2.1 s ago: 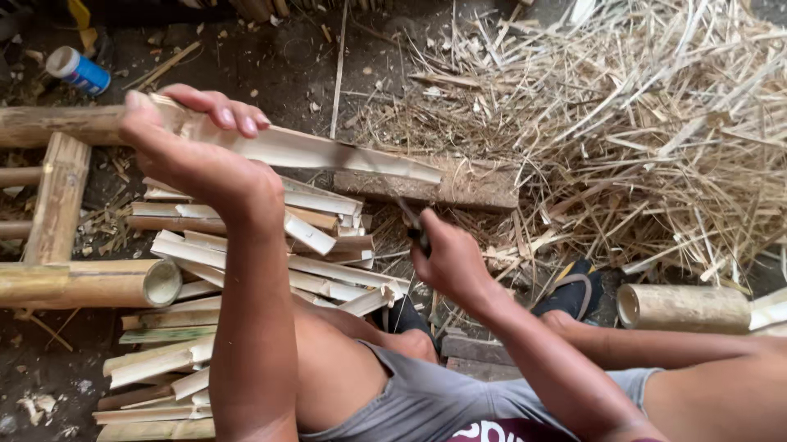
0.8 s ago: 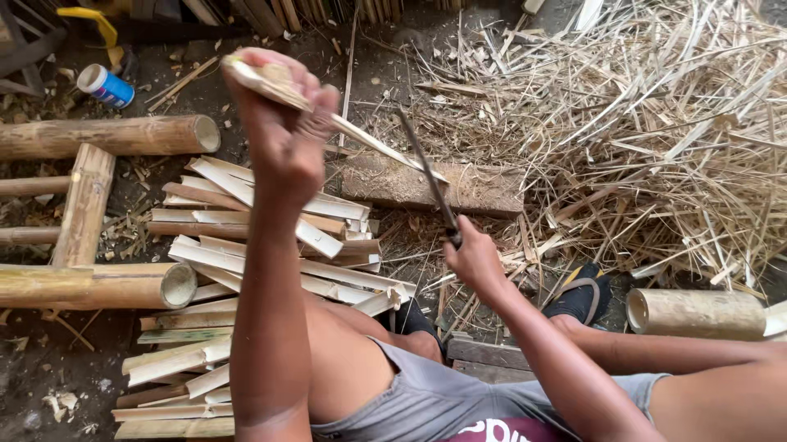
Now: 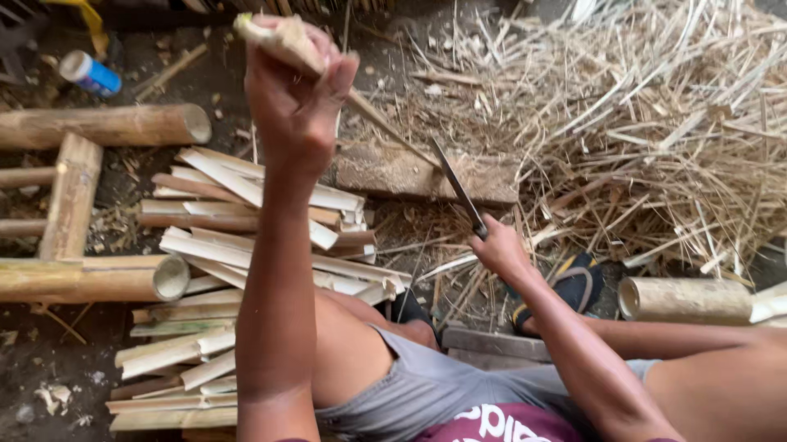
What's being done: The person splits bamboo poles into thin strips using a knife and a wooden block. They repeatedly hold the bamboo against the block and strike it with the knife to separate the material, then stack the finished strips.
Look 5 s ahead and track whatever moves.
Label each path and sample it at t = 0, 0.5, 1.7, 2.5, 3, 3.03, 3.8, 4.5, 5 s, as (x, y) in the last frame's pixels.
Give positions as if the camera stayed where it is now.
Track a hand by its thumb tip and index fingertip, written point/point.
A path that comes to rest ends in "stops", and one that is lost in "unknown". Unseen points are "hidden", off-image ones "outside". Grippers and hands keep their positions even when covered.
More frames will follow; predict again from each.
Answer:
long knife with blue-tipped handle: (464, 199) (424, 160) (466, 197) (495, 205) (383, 186) (388, 191) (389, 185) (449, 191) (431, 170)
long pale bamboo strip: (350, 98) (369, 105) (348, 104) (341, 80) (334, 144) (334, 145) (313, 126) (302, 124) (320, 129)
left hand: (348, 67)/(311, 42) (358, 58)/(316, 42) (296, 68)/(292, 25) (411, 110)/(422, 104) (252, 95)/(286, 123) (247, 95)/(283, 124) (214, 80)/(251, 111) (213, 55)/(249, 92) (234, 71)/(264, 112)
right hand: (478, 242)/(479, 228) (445, 236)/(449, 237) (478, 233)/(488, 217) (494, 243)/(505, 232) (417, 246)/(425, 226) (422, 244)/(430, 228) (433, 235)/(437, 224) (459, 227)/(467, 219) (440, 227)/(449, 214)

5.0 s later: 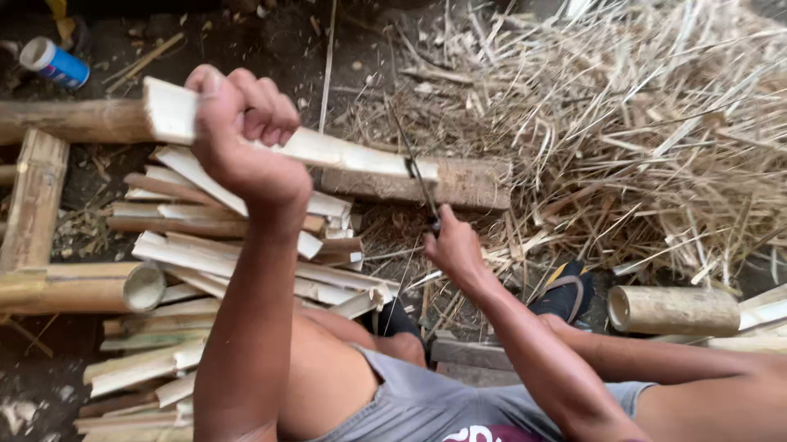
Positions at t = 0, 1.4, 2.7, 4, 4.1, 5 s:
long knife with blue-tipped handle: (419, 178) (410, 184) (467, 199) (448, 184) (440, 184) (597, 120)
long pale bamboo strip: (301, 145) (341, 148) (312, 136) (307, 111) (300, 108) (457, 71)
left hand: (204, 84)/(239, 127) (267, 88)/(302, 133) (221, 53)/(252, 104) (268, 58)/(242, 60) (257, 53)/(232, 56) (463, 139)/(453, 137)
right hand: (429, 236)/(438, 223) (431, 254)/(439, 250) (475, 242)/(479, 234) (464, 239)/(467, 212) (452, 231)/(454, 212) (630, 187)/(625, 170)

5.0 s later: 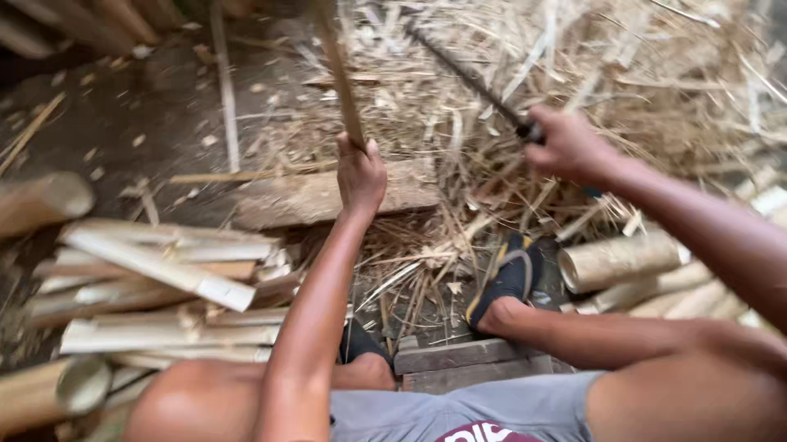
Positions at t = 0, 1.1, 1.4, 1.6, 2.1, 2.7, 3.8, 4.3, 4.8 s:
long knife with blue-tipped handle: (486, 95) (570, 124) (341, 216) (300, 236) (263, 232) (267, 170) (282, 236) stops
pale bamboo slat with node: hidden hidden outside outside outside outside (211, 419) (167, 374) hidden
left hand: (371, 144)/(361, 145) (510, 186)/(502, 184) (271, 235)/(274, 236) (213, 357)/(226, 353) (247, 441)/(245, 437) (286, 207)/(269, 194) (255, 420)/(248, 420) (238, 365)/(233, 376) (230, 335)/(206, 353)
right hand: (536, 149)/(529, 134) (582, 207)/(589, 195) (386, 241)/(393, 225) (325, 253)/(325, 225) (256, 377)/(242, 368) (297, 184)/(302, 178) (286, 375)/(259, 358) (279, 335)/(274, 315) (253, 303)/(261, 323)

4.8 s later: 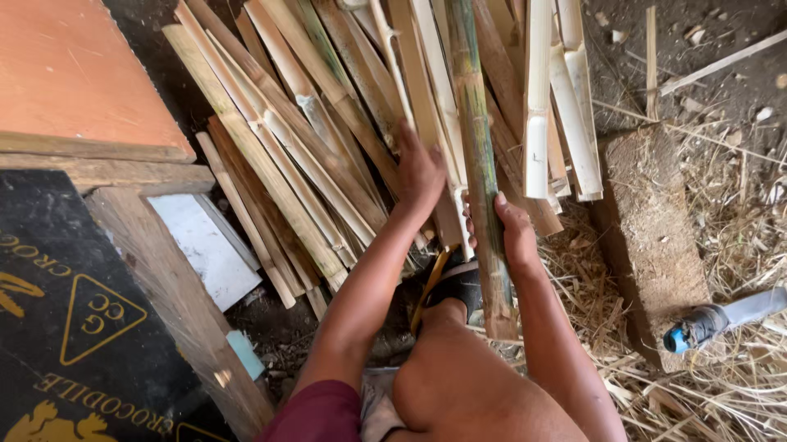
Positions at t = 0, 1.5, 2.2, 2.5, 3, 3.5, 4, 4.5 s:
greenish-brown bamboo slat: (476, 147) (454, 98) (463, 82) (496, 150) stops
bundle of split bamboo slats: (295, 135) (295, 135) (295, 135) (295, 135) (314, 154) (333, 167) (350, 179) (361, 168)
left hand: (432, 151)/(404, 124) (460, 106)/(456, 91) (403, 137)/(380, 108) (389, 138)/(376, 124) (350, 187)/(312, 181) (364, 200)/(314, 196) (383, 200)/(350, 188) (404, 205)/(361, 184)
right hand: (502, 194)/(470, 200) (477, 171)/(500, 132) (461, 193)/(449, 153) (474, 198)/(460, 160) (395, 241)/(425, 200) (393, 235)/(423, 189) (415, 207)/(412, 208) (414, 203)/(424, 202)

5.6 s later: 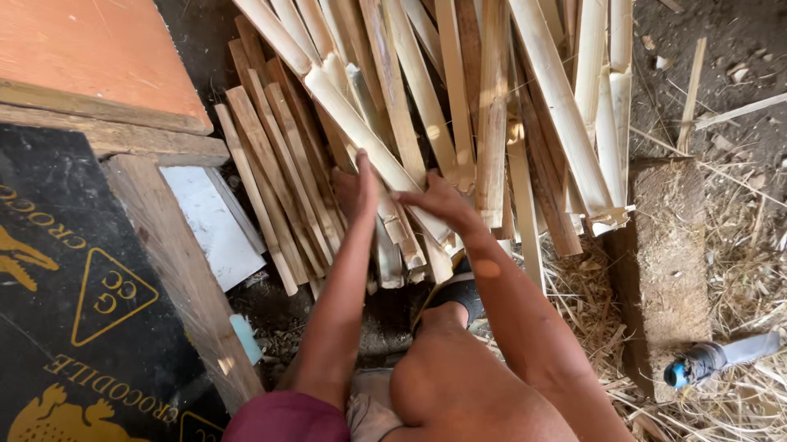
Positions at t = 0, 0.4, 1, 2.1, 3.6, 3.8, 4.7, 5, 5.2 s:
long knife with blue-tipped handle: (728, 355) (728, 355) (728, 355) (728, 355) (746, 426) outside outside outside outside
bundle of split bamboo slats: (363, 129) (356, 126) (290, 119) outside outside stops
pale curved bamboo strip: hidden hidden hidden (742, 143) outside outside outside outside outside
left hand: (365, 162)/(332, 175) (370, 158)/(363, 154) (365, 212)/(368, 201) (685, 169)/(655, 133) outside outside outside outside outside
right hand: (386, 198)/(418, 174) (378, 206)/(410, 169) (408, 252)/(415, 169) (663, 183)/(714, 197) (667, 415)/(673, 415) (686, 440)/outside outside outside outside

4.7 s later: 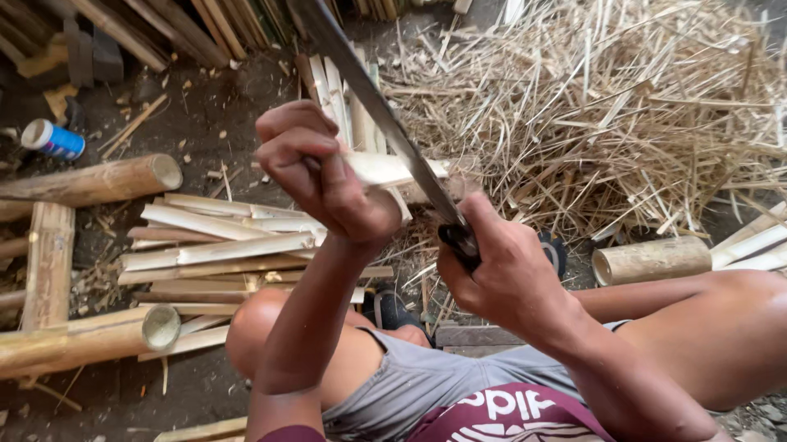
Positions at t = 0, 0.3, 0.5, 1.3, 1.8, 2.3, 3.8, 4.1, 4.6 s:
long knife with blue-tipped handle: (391, 129) (391, 128) (399, 149) (402, 142) (417, 171) (456, 197) (366, 163) (362, 171) (416, 179)
pale curved bamboo strip: (375, 169) (375, 167) (372, 166) (373, 156) (341, 139) (322, 127) (391, 174) (397, 183) (369, 165)
left hand: (337, 157)/(324, 151) (333, 154)/(321, 145) (336, 157)/(326, 146) (330, 135)/(324, 133) (250, 102)/(251, 98) (175, 60)/(226, 73) (347, 166)/(328, 155) (352, 178)/(328, 173) (326, 141)/(293, 130)
right hand: (441, 243)/(458, 222) (451, 241)/(465, 227) (440, 235)/(450, 220) (436, 223)/(449, 204) (439, 217)/(440, 199) (465, 225)/(472, 206) (436, 257)/(441, 236) (428, 264)/(437, 243) (435, 241)/(438, 228)

